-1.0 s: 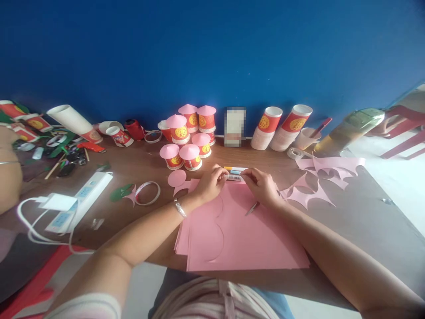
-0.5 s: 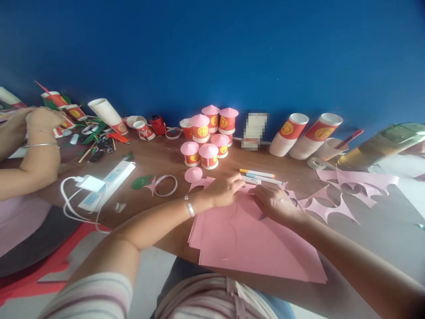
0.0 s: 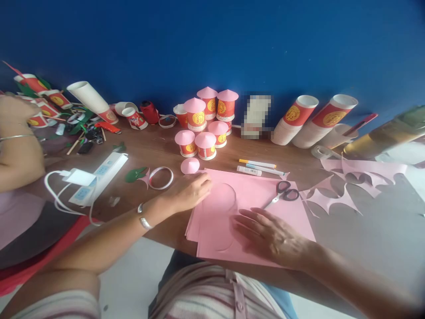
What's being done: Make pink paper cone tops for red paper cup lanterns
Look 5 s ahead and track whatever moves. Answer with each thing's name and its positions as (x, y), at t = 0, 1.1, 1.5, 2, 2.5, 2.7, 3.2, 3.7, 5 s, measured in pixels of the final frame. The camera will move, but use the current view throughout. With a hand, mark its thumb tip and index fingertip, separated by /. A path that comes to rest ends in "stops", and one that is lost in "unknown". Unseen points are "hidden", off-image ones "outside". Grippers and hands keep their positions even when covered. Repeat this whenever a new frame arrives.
left hand: (209, 190)/(208, 188) (202, 254)/(200, 255) (200, 247)/(192, 251) (194, 246)/(192, 251) (196, 250)/(193, 256) (194, 249)/(192, 257) (194, 236)/(193, 245) (196, 231)/(200, 234) (197, 203)/(196, 208)
right hand: (247, 242)/(235, 226) (232, 266)/(224, 256) (231, 263)/(224, 254) (231, 257)/(223, 249) (230, 259)/(226, 246) (226, 251)/(221, 242) (224, 241)/(215, 232) (227, 247)/(219, 244) (227, 245)/(222, 233)

